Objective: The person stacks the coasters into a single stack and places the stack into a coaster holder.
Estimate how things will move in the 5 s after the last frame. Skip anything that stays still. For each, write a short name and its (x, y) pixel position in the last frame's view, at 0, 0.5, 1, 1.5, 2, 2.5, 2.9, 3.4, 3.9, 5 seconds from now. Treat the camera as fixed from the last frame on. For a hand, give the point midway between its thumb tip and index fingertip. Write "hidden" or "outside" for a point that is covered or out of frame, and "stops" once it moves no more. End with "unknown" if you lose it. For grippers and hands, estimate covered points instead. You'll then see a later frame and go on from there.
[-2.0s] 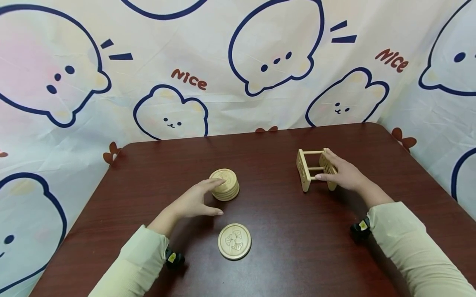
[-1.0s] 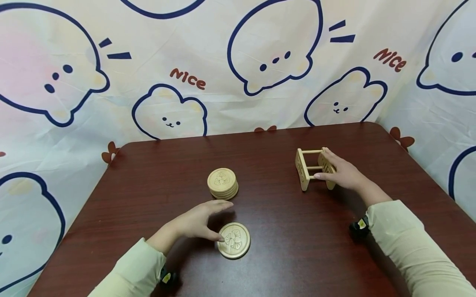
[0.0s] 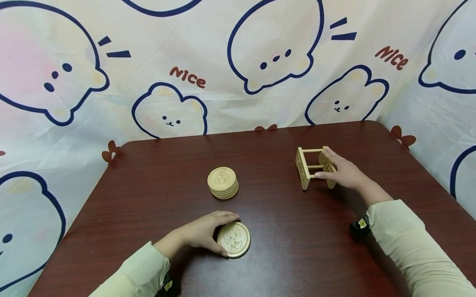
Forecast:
round wooden coaster: (234, 239) (233, 239) (234, 239) (234, 237) (234, 234) (231, 221) (226, 204) (223, 187) (221, 178) (222, 176)

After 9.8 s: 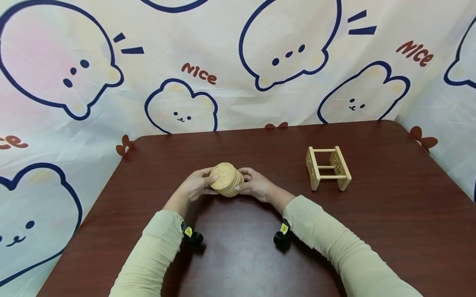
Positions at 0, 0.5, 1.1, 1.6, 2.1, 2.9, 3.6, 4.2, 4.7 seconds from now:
stack of round wooden coasters: (227, 179) (226, 181) (239, 178) (258, 170) (276, 166) (306, 154) (324, 154) (333, 154) (335, 154)
left hand: (215, 172) (214, 175) (226, 173) (244, 160) (260, 156) (290, 144) (309, 142) (318, 144) (320, 144)
right hand: (231, 180) (229, 180) (242, 177) (261, 170) (278, 164) (308, 153) (325, 152) (335, 152) (336, 151)

